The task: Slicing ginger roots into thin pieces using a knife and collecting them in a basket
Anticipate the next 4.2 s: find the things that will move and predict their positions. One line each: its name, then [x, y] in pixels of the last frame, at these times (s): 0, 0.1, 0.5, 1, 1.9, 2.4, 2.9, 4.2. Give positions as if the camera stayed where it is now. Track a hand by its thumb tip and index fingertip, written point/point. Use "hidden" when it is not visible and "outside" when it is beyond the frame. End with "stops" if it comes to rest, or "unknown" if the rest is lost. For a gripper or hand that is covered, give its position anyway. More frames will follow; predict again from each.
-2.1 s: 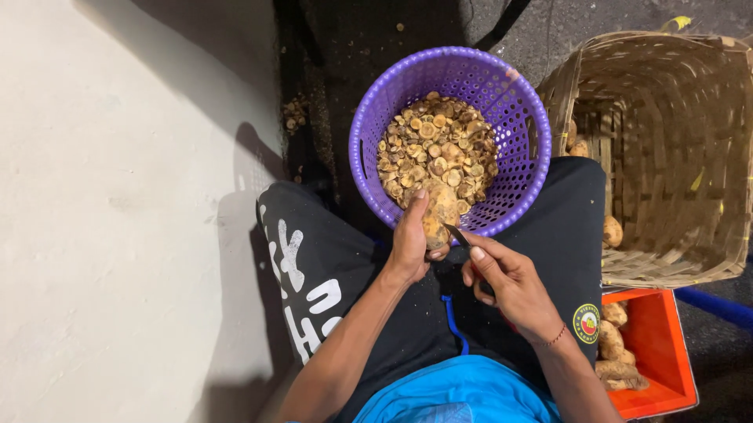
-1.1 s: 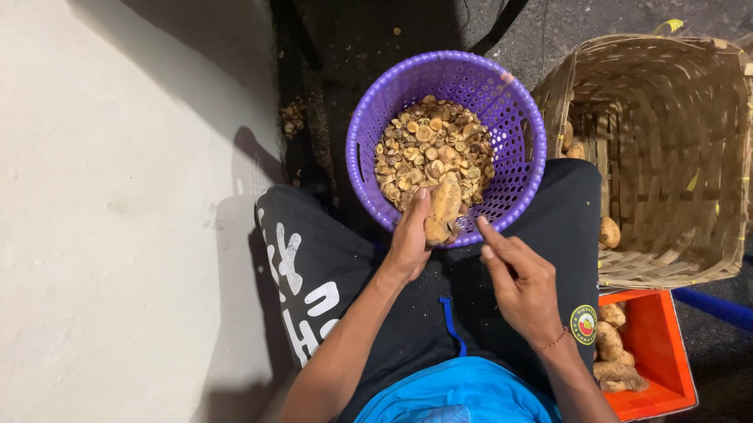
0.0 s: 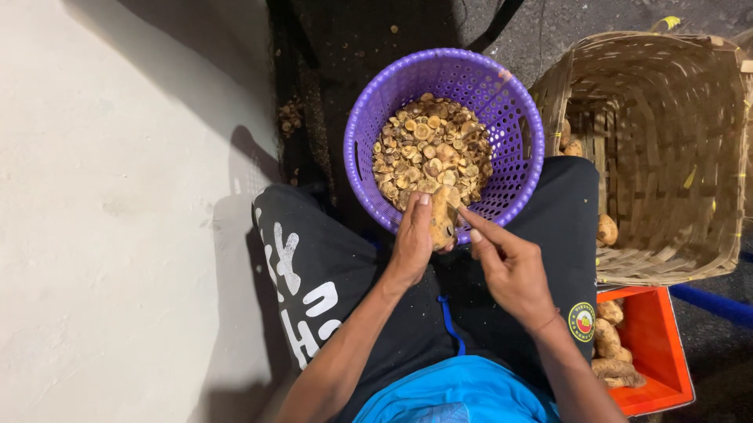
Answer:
red-handled knife: [475, 228] [475, 226] [474, 229] [500, 232] [475, 241] [454, 249] [454, 248] [523, 261]
knobbly spotted ginger root: [442, 219] [444, 219] [444, 217] [439, 200] [432, 207] [434, 205] [434, 211] [478, 258]
left hand: [424, 195]/[441, 205] [426, 193]/[443, 204] [429, 193]/[442, 198] [456, 207]/[442, 184] [413, 182]/[443, 196] [415, 190]/[427, 198] [415, 194]/[424, 205] [454, 216]/[480, 228]
right hand: [474, 235]/[462, 212] [479, 234]/[465, 212] [480, 241]/[468, 216] [504, 234]/[489, 217] [472, 252]/[462, 225] [459, 261]/[447, 232] [460, 259]/[449, 231] [493, 255]/[490, 241]

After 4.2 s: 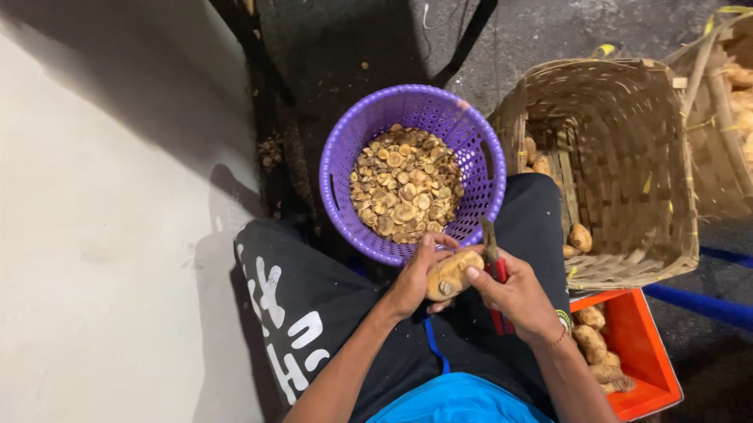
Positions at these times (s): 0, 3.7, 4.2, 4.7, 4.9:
red-handled knife: [495, 273] [551, 196] [460, 267] [493, 232] [470, 234]
knobbly spotted ginger root: [454, 274] hidden [616, 340] stops
smooth tapered ginger root: hidden [533, 157] [411, 221] [412, 229] [420, 234]
left hand: [428, 236]/[455, 245] [387, 249]/[412, 268] [410, 221]/[416, 198] [439, 240]/[428, 223] [446, 249]/[435, 235]
right hand: [466, 269]/[463, 257] [526, 188]/[530, 161] [446, 259]/[422, 257] [466, 221]/[472, 251] [453, 227]/[470, 246]

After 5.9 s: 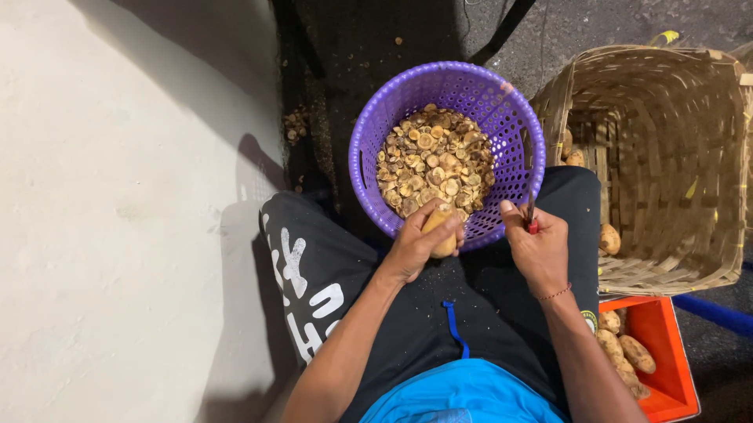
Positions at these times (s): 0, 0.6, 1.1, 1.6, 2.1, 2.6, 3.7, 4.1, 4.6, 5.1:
red-handled knife: [531, 221] [488, 239] [483, 239] [488, 240] [496, 242] [485, 245] [487, 248] [492, 246] [520, 230] [487, 246]
smooth tapered ginger root: [441, 233] [443, 236] [446, 239] [451, 245] stops
left hand: [457, 220]/[458, 219] [462, 247]/[448, 241] [469, 249]/[453, 242] [465, 252]/[454, 242] [469, 255]/[456, 240] [469, 260]/[456, 253] [468, 249]/[452, 233] [471, 250]/[455, 240] [472, 254]/[454, 232] [471, 259]/[461, 237]
right hand: [506, 205]/[515, 240] [475, 231]/[489, 241] [474, 227]/[479, 238] [477, 229]/[484, 237] [487, 235]/[488, 239] [479, 235]/[481, 243] [481, 245]/[487, 249] [484, 242]/[490, 245] [510, 231]/[526, 241] [481, 240]/[486, 245]

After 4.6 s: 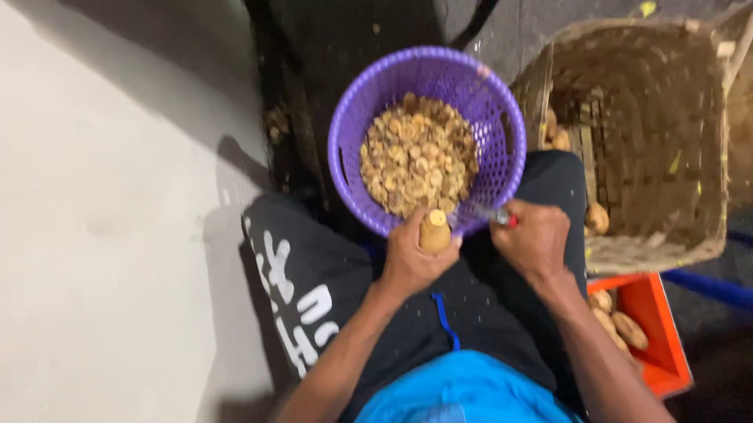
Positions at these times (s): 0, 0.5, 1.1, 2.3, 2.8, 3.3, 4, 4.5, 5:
red-handled knife: [506, 217] [473, 235] [491, 216] [506, 227] [512, 218] [517, 211] [468, 231] [477, 230] [481, 232]
smooth tapered ginger root: [434, 231] [439, 234] [443, 248] [455, 224] [432, 225] [423, 221] [430, 227] [438, 234] [438, 233]
left hand: [458, 245]/[438, 225] [458, 250]/[446, 229] [466, 254]/[454, 236] [441, 231]/[448, 194] [462, 250]/[446, 221] [452, 238]/[432, 211] [452, 246]/[438, 233] stops
right hand: [496, 218]/[512, 227] [467, 229]/[473, 235] [486, 213]/[496, 222] [460, 241]/[461, 185] [481, 211]/[481, 225] [487, 200]/[501, 228] [462, 223]/[471, 231] [469, 222]/[473, 229] [476, 228]/[481, 231]

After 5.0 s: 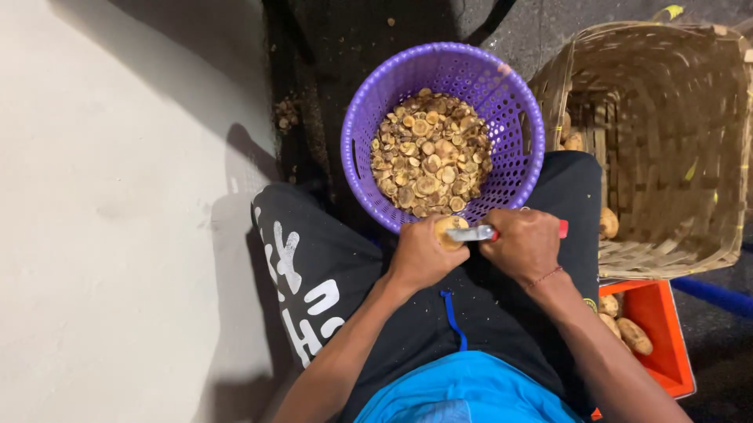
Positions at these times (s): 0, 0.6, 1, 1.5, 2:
red-handled knife: [493, 233] [487, 233] [510, 205] [498, 224] [488, 235]
smooth tapered ginger root: [449, 231] [449, 228] [453, 243] [436, 228] [430, 219]
left hand: [469, 245]/[450, 232] [467, 244]/[449, 228] [473, 255]/[453, 239] [458, 239]/[452, 221] [422, 202]/[452, 197]
right hand: [487, 228]/[493, 232] [481, 230]/[491, 233] [503, 207]/[516, 211] [492, 226]/[501, 232] [453, 227]/[452, 228]

